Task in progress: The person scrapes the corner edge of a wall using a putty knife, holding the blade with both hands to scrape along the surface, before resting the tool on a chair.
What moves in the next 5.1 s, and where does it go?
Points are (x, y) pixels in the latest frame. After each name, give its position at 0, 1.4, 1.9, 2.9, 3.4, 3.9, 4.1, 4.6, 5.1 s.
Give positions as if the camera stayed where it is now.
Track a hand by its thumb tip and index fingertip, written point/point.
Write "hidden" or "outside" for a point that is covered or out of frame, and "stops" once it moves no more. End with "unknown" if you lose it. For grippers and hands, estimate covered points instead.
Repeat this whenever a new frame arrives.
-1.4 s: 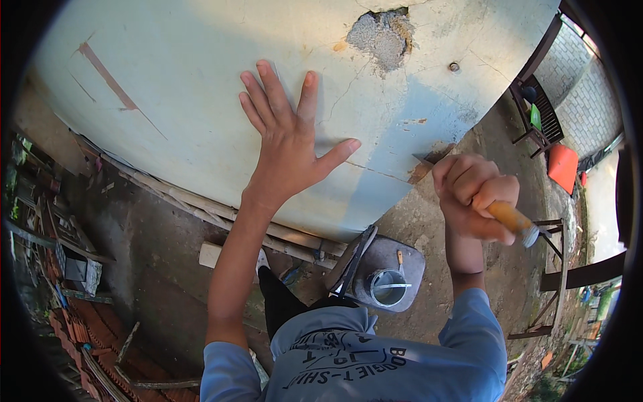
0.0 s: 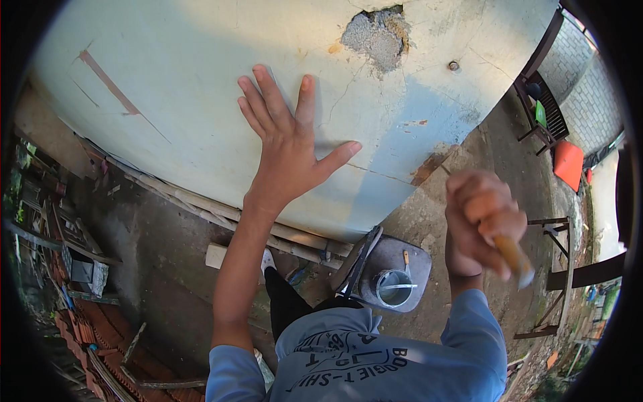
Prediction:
putty knife with wooden handle: (487, 223) (476, 233) (475, 228) (413, 248) (410, 270) (386, 242) (374, 231) (304, 220) (278, 214)
right hand: (510, 305)/(501, 243) (486, 305)/(484, 248) (496, 286)/(477, 228) (409, 276)/(401, 243) (432, 259)/(415, 261) (405, 248)/(397, 242) (391, 245)/(379, 240) (308, 239)/(296, 233) (272, 226)/(296, 209)

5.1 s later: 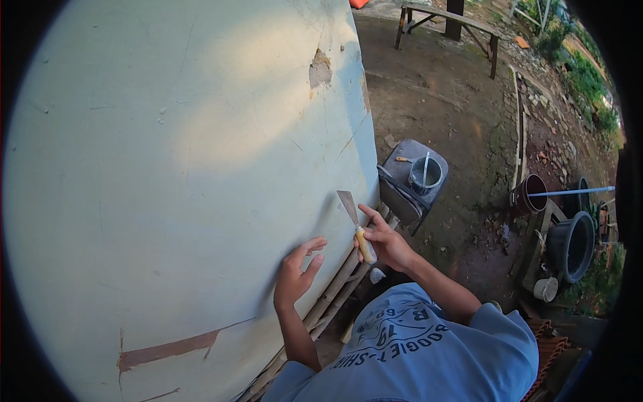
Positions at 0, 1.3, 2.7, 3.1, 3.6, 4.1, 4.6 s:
putty knife with wooden handle: (358, 226) (375, 148) (376, 140) (376, 145) (378, 146) (378, 162) (415, 224)
left hand: (322, 256)/(321, 238) (354, 206)/(341, 185) (374, 144)/(371, 132) (370, 147)/(372, 136) (359, 157)/(336, 126) (290, 134)/(275, 90) (412, 258)/(409, 205)
right hand: (368, 231)/(357, 213) (372, 145)/(370, 131) (376, 141)/(374, 126) (377, 140)/(375, 124) (375, 143)/(373, 130) (375, 155)/(372, 144) (420, 227)/(416, 220)

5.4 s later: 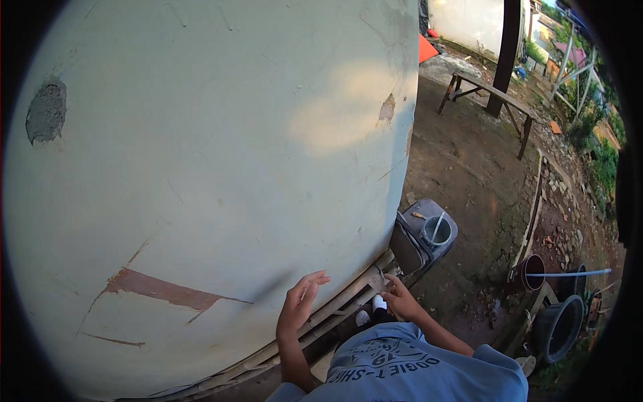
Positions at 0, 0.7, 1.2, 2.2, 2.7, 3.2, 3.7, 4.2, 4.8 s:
putty knife with wooden handle: (383, 288) (344, 298) (331, 299) (414, 284) (430, 251) (407, 232) (415, 182) stops
left hand: (324, 288)/(324, 271) (340, 290)/(353, 286) (326, 291)/(338, 287) (409, 279)/(415, 273) (420, 241)/(429, 248) (397, 223)/(402, 231) (404, 172)/(410, 179) stops
right hand: (383, 297)/(384, 282) (359, 298)/(356, 283) (467, 107)/(450, 95) (432, 237)/(426, 240) (430, 238)/(428, 245) (402, 214)/(397, 221) (409, 167)/(405, 173) (407, 164)/(404, 169) (409, 162)/(407, 168)

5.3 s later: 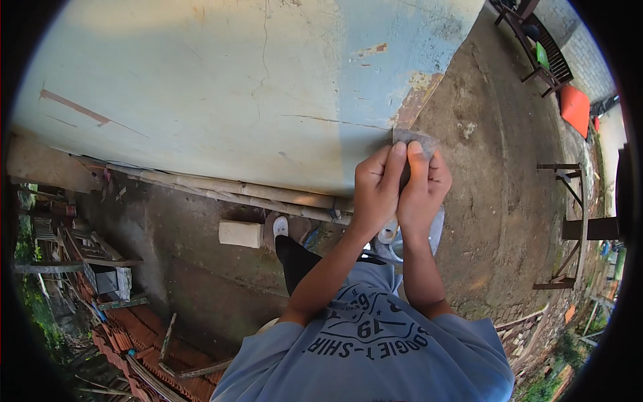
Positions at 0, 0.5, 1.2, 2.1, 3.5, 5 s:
putty knife with wooden handle: (404, 179) (406, 161) (407, 171) (412, 163) stops
left hand: (401, 146)/(401, 171) (401, 131)/(405, 156) (405, 131)/(407, 157) (406, 124)/(409, 154) (412, 111)/(413, 144) (411, 103)/(412, 139)
right hand: (418, 145)/(406, 150) (418, 133)/(406, 141) (425, 133)/(410, 142) (429, 126)/(413, 128) (434, 112)/(417, 114) (435, 110)/(415, 114)

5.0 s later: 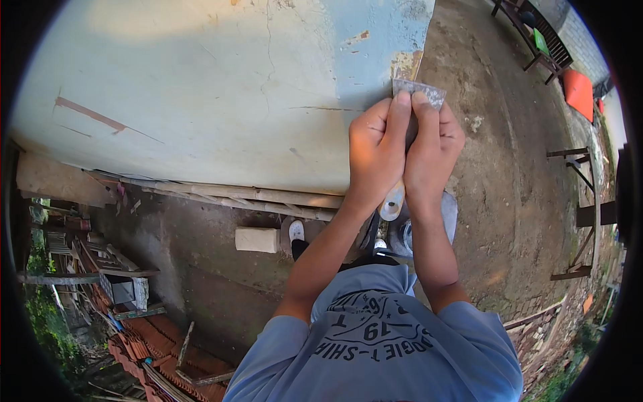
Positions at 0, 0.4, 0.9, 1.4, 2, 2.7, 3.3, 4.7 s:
putty knife with wooden handle: (410, 139) (415, 124) (412, 134) (409, 140) (408, 221) (417, 240) (404, 176) (394, 166)
left hand: (403, 87)/(409, 120) (404, 88)/(417, 120) (403, 89)/(417, 119) (402, 93)/(419, 116) (391, 180)/(377, 186) (380, 200)/(381, 193) (400, 150)/(410, 141) (385, 161)/(383, 131)
right hand: (426, 91)/(409, 97) (428, 89)/(414, 98) (426, 91)/(410, 102) (423, 93)/(407, 103) (408, 194)/(401, 199) (420, 212)/(415, 224) (419, 138)/(405, 138) (400, 133)/(391, 135)

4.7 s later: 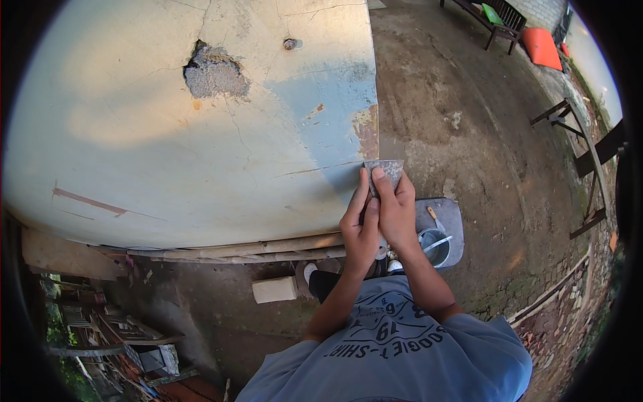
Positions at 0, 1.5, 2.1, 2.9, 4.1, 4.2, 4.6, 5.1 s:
putty knife with wooden handle: (382, 203) (381, 203) (383, 204) (382, 209) (380, 232) (376, 255) (387, 271) (410, 263)
left hand: (372, 201)/(364, 173) (372, 202)/(365, 175) (374, 199)/(364, 172) (372, 198)/(363, 169) (369, 221)/(367, 203) (365, 238)/(366, 227) (361, 260)/(362, 264) (234, 219)/(212, 201)
right hand: (380, 172)/(372, 175) (380, 171)/(373, 173) (382, 169)/(375, 174) (381, 169)/(373, 173) (376, 203)/(371, 211) (372, 227)/(368, 238) (377, 266)/(377, 272) (407, 266)/(410, 265)

